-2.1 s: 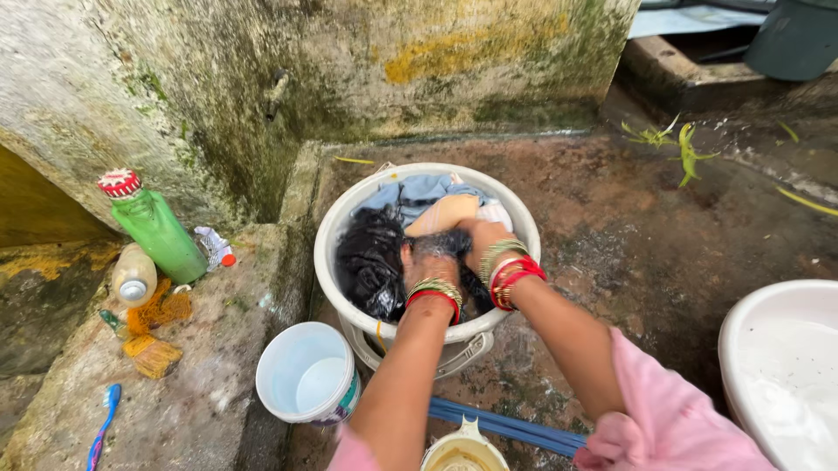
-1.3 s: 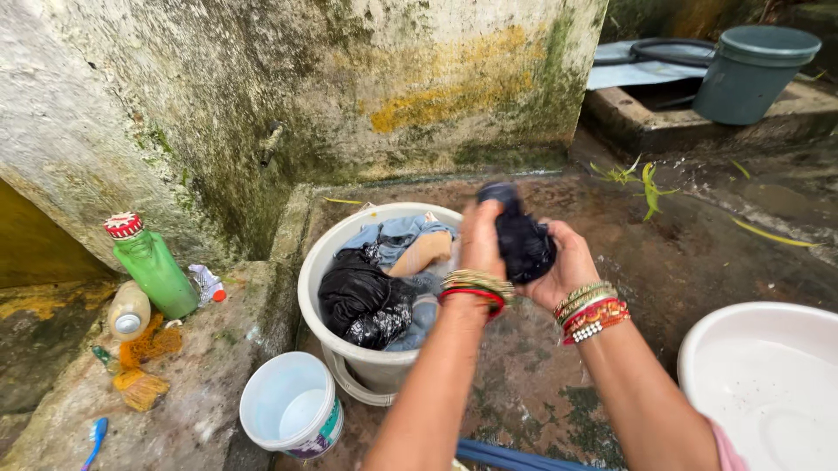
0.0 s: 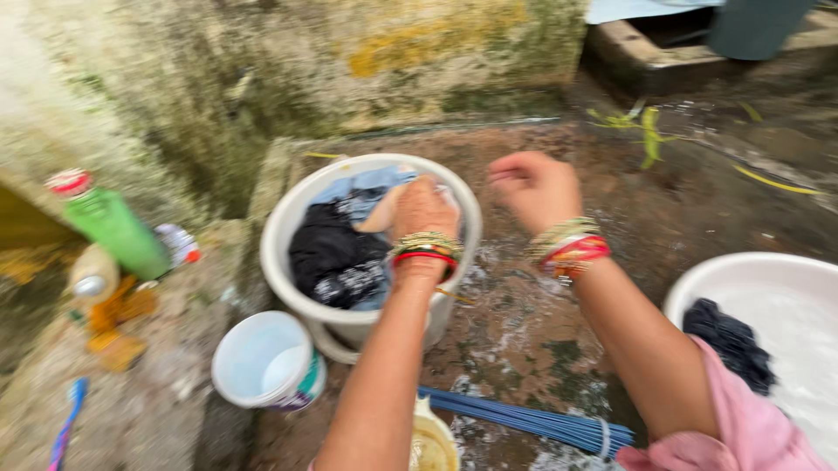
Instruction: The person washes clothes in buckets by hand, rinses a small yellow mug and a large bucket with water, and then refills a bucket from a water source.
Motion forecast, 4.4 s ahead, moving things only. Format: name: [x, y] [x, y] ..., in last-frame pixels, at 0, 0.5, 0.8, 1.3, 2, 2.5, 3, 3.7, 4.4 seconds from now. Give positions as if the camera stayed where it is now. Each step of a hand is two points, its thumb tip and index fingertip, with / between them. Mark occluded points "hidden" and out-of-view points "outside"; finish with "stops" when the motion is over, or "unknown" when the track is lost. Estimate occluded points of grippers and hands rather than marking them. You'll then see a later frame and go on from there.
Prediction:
plain black garment: [327, 246] [324, 235] [310, 278] [344, 189] [564, 156] [654, 264] [731, 357] stops
black garment with white print: [351, 283] [351, 283] [351, 283] [351, 283] [351, 283] [351, 283] [333, 239] [357, 236] [465, 184]
left hand: [443, 191]/[443, 189] [349, 251]/[347, 237] [342, 243]/[339, 236] [326, 160]/[336, 159] [567, 154]/[560, 164] [641, 207]/[640, 231] [377, 227]/[362, 221] [361, 205]/[334, 209] [422, 149]/[421, 154]
right hand: [505, 187]/[500, 173] [372, 281]/[358, 240] [366, 276]/[358, 235] [379, 272]/[370, 230] [576, 148]/[602, 141] [693, 227]/[723, 216] [395, 254]/[374, 220] [395, 257]/[385, 221] [494, 208]/[487, 157]

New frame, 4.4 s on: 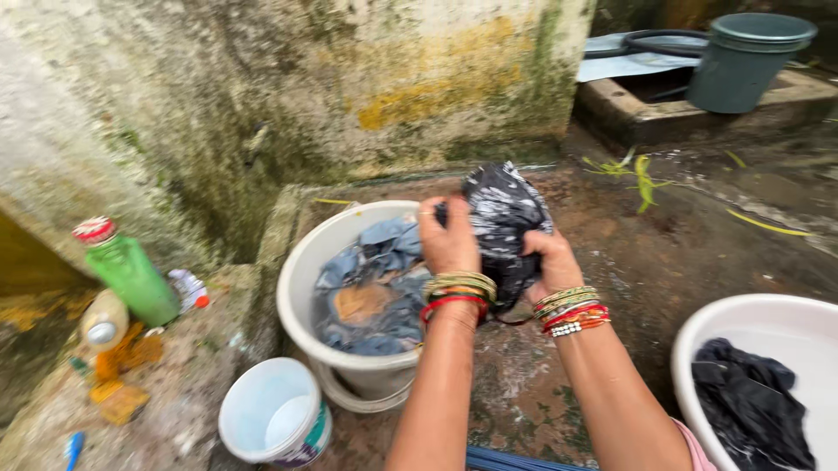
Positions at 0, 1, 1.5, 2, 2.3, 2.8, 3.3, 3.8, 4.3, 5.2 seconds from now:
black garment with white print: [504, 229] [750, 387] stops
light blue, orange and white cloth bundle: [373, 290] [373, 290] [405, 290] [412, 299] [404, 274] [438, 284] [487, 264] [486, 279] [456, 281] [641, 316]
left hand: [456, 198]/[452, 202] [513, 232]/[508, 224] [402, 332]/[386, 312] [407, 303]/[391, 292] [405, 256]/[385, 240] [515, 237]/[500, 216] [450, 232]/[434, 223] [395, 283]/[385, 290] [397, 249]/[413, 249] [775, 278]/[775, 237]
right hand: [523, 251]/[514, 205] [557, 236]/[555, 219] [434, 339]/[411, 303] [434, 298]/[433, 270] [428, 264]/[425, 253] [536, 239]/[525, 205] [524, 251]/[514, 260] [390, 297]/[404, 252] [450, 233]/[452, 237] [830, 316]/[791, 279]

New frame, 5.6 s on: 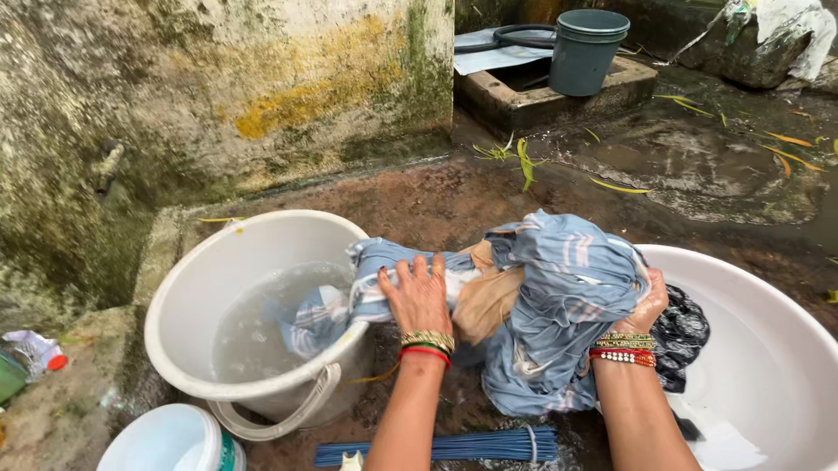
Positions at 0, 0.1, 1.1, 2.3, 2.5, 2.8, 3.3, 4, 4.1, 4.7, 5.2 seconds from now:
light blue, orange and white cloth bundle: [537, 301] [551, 300] [706, 380] [699, 374] [697, 370] [710, 363] [667, 354] stops
blue stick broom: [439, 449] [439, 449] [439, 449] [439, 449] [439, 449] [439, 449] [432, 442] [473, 323] [495, 302] [527, 290] [480, 289]
left hand: [432, 295]/[433, 256] [447, 284]/[447, 257] [595, 361]/[550, 316] [586, 360]/[564, 309] [588, 364]/[554, 308] [564, 341]/[539, 307] [447, 330]/[444, 313] [415, 287]/[418, 274] [393, 286]/[391, 261] [373, 302]/[356, 261] [381, 281]/[368, 250]
right hand: [648, 268]/[625, 253] [671, 264]/[645, 246] [607, 346]/[624, 310] [703, 386]/[755, 348] [697, 378]/[757, 346] [610, 343]/[596, 328] [505, 432]/[510, 409] [512, 341]/[530, 331] [518, 328]/[537, 319] [507, 329]/[529, 318] [473, 324]/[490, 302]

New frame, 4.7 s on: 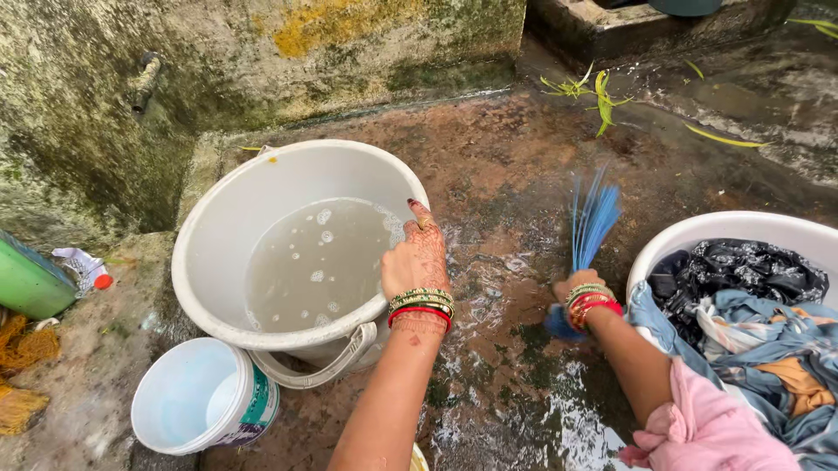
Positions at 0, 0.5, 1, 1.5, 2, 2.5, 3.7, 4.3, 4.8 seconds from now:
wide white basin: [746, 324] [746, 324] [746, 324] [746, 324] [630, 268] [508, 199] [482, 189] stops
large white bucket with handle: [301, 258] [301, 258] [301, 258] [301, 258] [301, 258] [301, 258] [298, 256] [444, 315] [604, 352]
blue stick broom: [587, 251] [530, 243] [540, 233] [582, 236] [563, 189] [494, 160] [339, 175] [596, 181] [767, 231]
left hand: [422, 250]/[407, 203] [433, 229]/[422, 191] [559, 300]/[523, 280] [590, 277]/[581, 289] [544, 259]/[521, 248] [492, 244]/[471, 235] [385, 214]/[369, 227] [610, 251]/[575, 236] [738, 274]/[705, 282]
right hand: [558, 290]/[585, 281] [523, 282]/[545, 261] [588, 305]/[641, 260] [614, 319]/[637, 279] [531, 341]/[511, 307] [457, 274]/[455, 249] [415, 243]/[420, 233] [581, 260]/[583, 256] [732, 275]/[726, 281]

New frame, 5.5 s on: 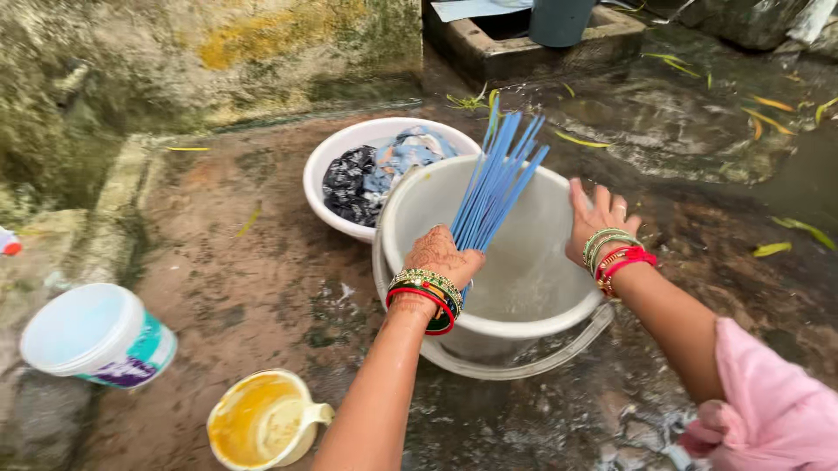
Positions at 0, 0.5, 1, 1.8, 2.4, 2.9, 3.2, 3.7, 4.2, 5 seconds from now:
blue stick broom: [492, 194] [295, 203] [255, 229] [561, 155] [517, 192] [610, 134] outside outside outside outside
small yellow mug: [264, 420] [264, 420] [293, 376] [492, 197] [527, 286] [617, 209] outside [816, 451] outside outside
left hand: [476, 253]/[451, 248] [289, 305]/[262, 287] [268, 297]/[246, 291] [567, 215]/[543, 216] [520, 238]/[493, 244] [621, 201]/[592, 186] outside outside/[822, 464] outside outside
right hand: [576, 239]/[581, 191] [329, 301]/[327, 287] [337, 393]/[326, 377] [549, 241]/[548, 239] [521, 264]/[532, 262] [620, 231]/[607, 217] outside outside outside outside

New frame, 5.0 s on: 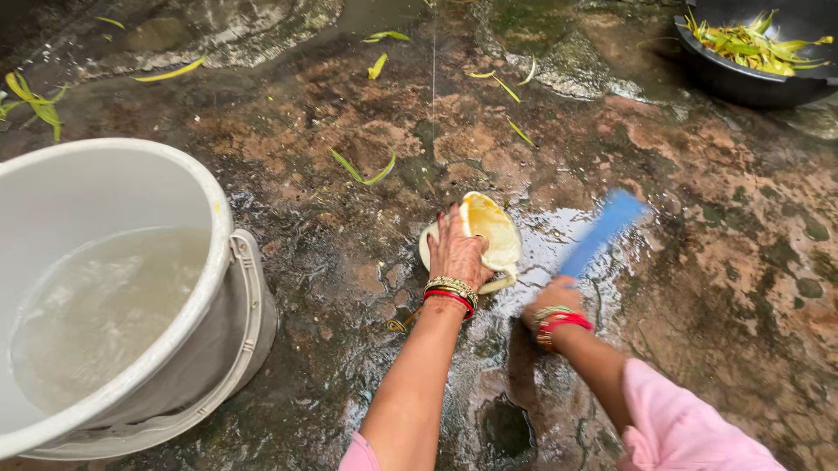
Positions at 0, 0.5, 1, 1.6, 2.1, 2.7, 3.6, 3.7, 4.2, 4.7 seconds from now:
blue stick broom: [592, 245] [564, 232] [603, 196] [476, 149] [471, 197] [480, 379] outside outside outside [604, 399]
small yellow mug: [474, 242] [440, 181] [433, 164] [442, 172] [447, 334] [419, 431] outside outside outside outside
left hand: [494, 273]/[483, 247] [472, 182]/[462, 156] [472, 168]/[470, 154] [468, 170]/[442, 177] [477, 313]/[457, 329] [445, 388]/[425, 407] outside outside outside outside
right hand: [540, 303]/[578, 282] [515, 290]/[530, 262] [545, 233]/[556, 212] [484, 195]/[492, 176] [492, 233]/[496, 215] [543, 388]/[508, 359] outside outside outside [670, 393]/[633, 375]

